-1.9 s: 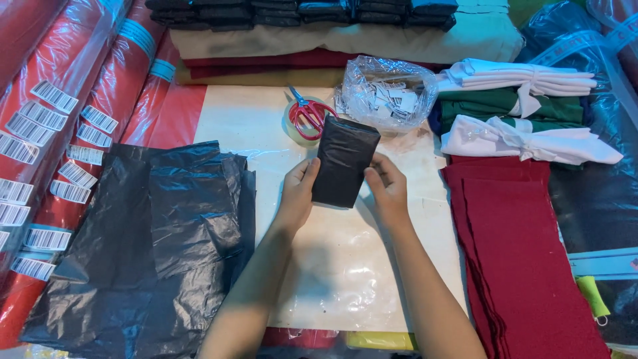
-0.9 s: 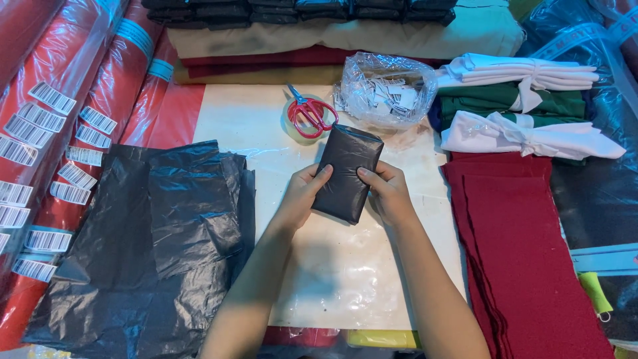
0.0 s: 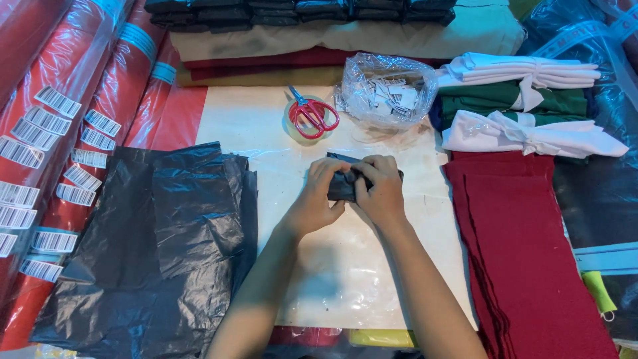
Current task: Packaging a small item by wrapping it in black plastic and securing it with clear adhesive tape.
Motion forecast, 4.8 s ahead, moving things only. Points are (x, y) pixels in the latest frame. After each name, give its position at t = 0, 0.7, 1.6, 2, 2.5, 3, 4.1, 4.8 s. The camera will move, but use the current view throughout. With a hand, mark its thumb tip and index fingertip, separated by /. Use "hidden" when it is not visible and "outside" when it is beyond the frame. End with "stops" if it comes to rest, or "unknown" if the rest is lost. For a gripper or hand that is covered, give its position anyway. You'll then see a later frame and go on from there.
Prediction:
small black plastic-wrapped package: (357, 178) (349, 181) (348, 183) (352, 185) (351, 187) (353, 193) (355, 186) (348, 163)
left hand: (340, 199)/(352, 167) (343, 184)/(336, 163) (341, 178)/(340, 172) (347, 184)/(342, 181) (348, 185)/(336, 191) (342, 190)/(339, 188) (341, 178)/(329, 147) (328, 168)/(336, 167)
right hand: (363, 175)/(353, 169) (359, 164)/(356, 165) (350, 173)/(351, 179) (374, 160)/(369, 158) (365, 168)/(365, 165) (365, 179)/(365, 168) (363, 180)/(374, 157) (360, 171)/(361, 161)

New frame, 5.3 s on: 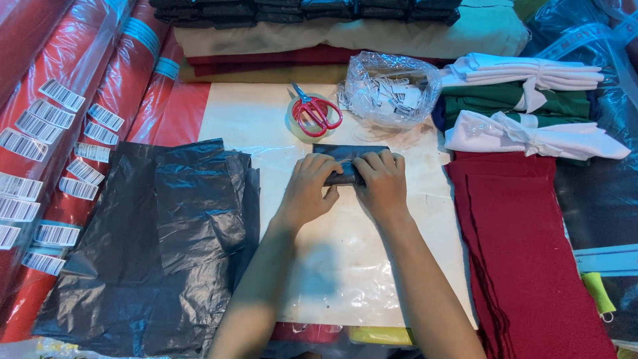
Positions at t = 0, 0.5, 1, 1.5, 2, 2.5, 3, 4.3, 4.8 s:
red-handled scissors: (313, 110) (313, 110) (313, 110) (315, 111) (320, 118) (362, 151) (430, 153) (424, 168) (424, 168)
roll of clear tape: (309, 120) (309, 120) (309, 120) (310, 120) (311, 116) (332, 129) (302, 132) (327, 173) (332, 173)
left hand: (333, 186)/(342, 175) (332, 183)/(345, 176) (338, 184)/(345, 176) (318, 134)/(316, 112) (316, 134)/(327, 121) (353, 159)/(369, 164) (270, 136)/(269, 120) (300, 148)/(320, 138) (304, 149)/(325, 139)
right hand: (359, 178)/(354, 163) (363, 200)/(357, 167) (362, 182)/(358, 164) (393, 155)/(391, 149) (391, 157)/(389, 149) (371, 163)/(371, 147) (454, 153)/(448, 147) (357, 172)/(352, 169) (363, 175)/(360, 180)

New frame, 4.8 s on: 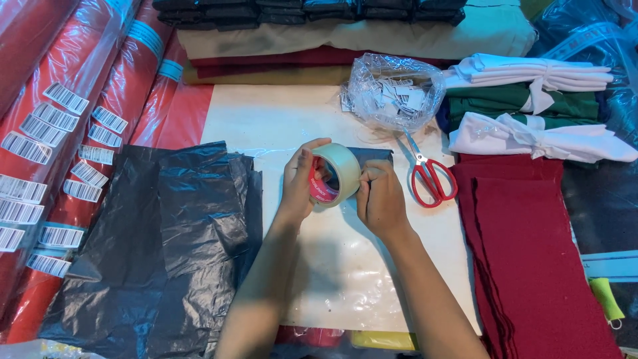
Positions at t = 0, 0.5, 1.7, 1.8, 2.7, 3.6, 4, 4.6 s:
roll of clear tape: (333, 175) (326, 168) (332, 167) (329, 166) (324, 169) (317, 164) (315, 163) (327, 180)
left hand: (305, 150)/(327, 140) (293, 146)/(316, 136) (300, 147)/(319, 135) (295, 147)/(314, 135) (297, 148)/(312, 137) (286, 141)/(305, 144) (286, 139)/(305, 145) (310, 148)/(321, 133)
right hand: (365, 176)/(361, 181) (365, 175)/(368, 160) (358, 177)/(361, 165) (355, 176)/(384, 156) (352, 175)/(348, 172) (352, 180)/(347, 182) (354, 180)/(349, 182) (358, 172)/(352, 176)

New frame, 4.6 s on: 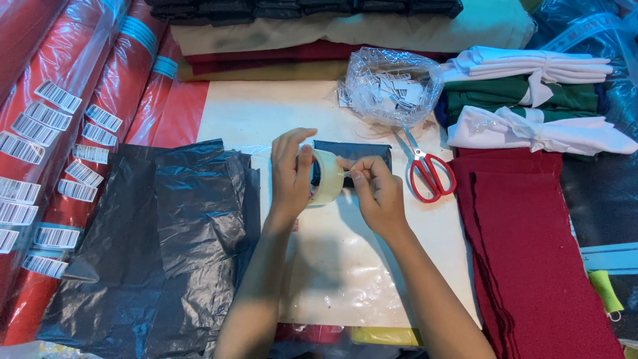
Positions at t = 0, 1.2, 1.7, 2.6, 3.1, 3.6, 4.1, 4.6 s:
red-handled scissors: (425, 165) (425, 165) (425, 165) (419, 161) (423, 155) (416, 179) (394, 188) (394, 189)
roll of clear tape: (323, 177) (347, 200) (347, 199) (342, 194) (343, 194) (342, 195) (343, 197) (346, 198)
left hand: (305, 145)/(316, 130) (358, 189)/(358, 177) (360, 190)/(351, 174) (348, 182)/(349, 159) (355, 194)/(353, 157) (356, 197)/(353, 158) (358, 202)/(357, 161) (360, 209)/(363, 167)
right hand: (355, 169)/(349, 172) (364, 167)/(362, 173) (371, 156)/(370, 162) (418, 168)/(429, 150) (424, 158)/(424, 127) (411, 189)/(397, 168) (391, 203)/(378, 177) (397, 200)/(379, 175)

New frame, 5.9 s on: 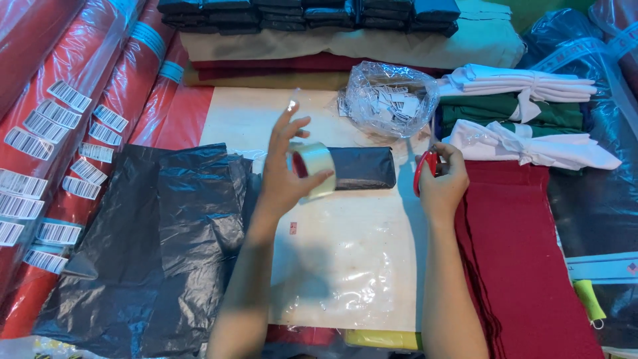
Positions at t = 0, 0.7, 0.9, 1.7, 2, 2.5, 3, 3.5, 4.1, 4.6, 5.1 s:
red-handled scissors: (428, 162) (424, 162) (422, 165) (428, 165) (431, 167) (418, 171) stops
roll of clear tape: (312, 171) (270, 122) stops
cut strip of clear tape: (294, 101) (317, 118) (322, 147) (336, 168) (339, 172) (340, 172) (350, 175) (350, 173) (348, 177) (412, 158) (417, 157)
left hand: (332, 172)/(309, 120) (328, 134)/(328, 107) (324, 149)/(319, 132) (334, 170)/(328, 151) (338, 173)/(333, 154) (337, 173)/(331, 155) (341, 176)/(336, 157) (342, 179)/(340, 157) (337, 177)/(337, 158) (342, 173)/(341, 159) (355, 188)/(362, 167)
right hand: (422, 158)/(437, 145) (419, 169)/(428, 162) (423, 171)/(425, 170) (428, 169)/(424, 166) (405, 163)/(416, 154) (389, 160)/(390, 153) (357, 178)/(354, 179) (347, 181)/(357, 165) (357, 174)/(355, 175) (415, 159)/(410, 160) (420, 161)/(415, 159)

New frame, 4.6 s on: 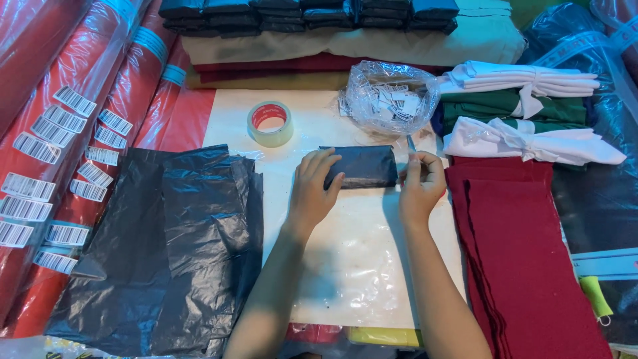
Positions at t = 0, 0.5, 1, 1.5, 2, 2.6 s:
small black plastic-wrapped package: (358, 167) (357, 167) (364, 154) (353, 177) (351, 175) (358, 181)
cut strip of clear tape: (413, 157) (417, 155) (429, 153) (377, 159) (375, 156) (379, 163)
left hand: (342, 172)/(342, 158) (357, 187)/(363, 166) (346, 144)/(356, 130) (346, 163)/(349, 162) (357, 184)/(353, 177) (362, 204)/(358, 185)
right hand: (415, 157)/(410, 158) (421, 159)/(416, 157) (438, 158)/(435, 158) (383, 159)/(382, 160) stops

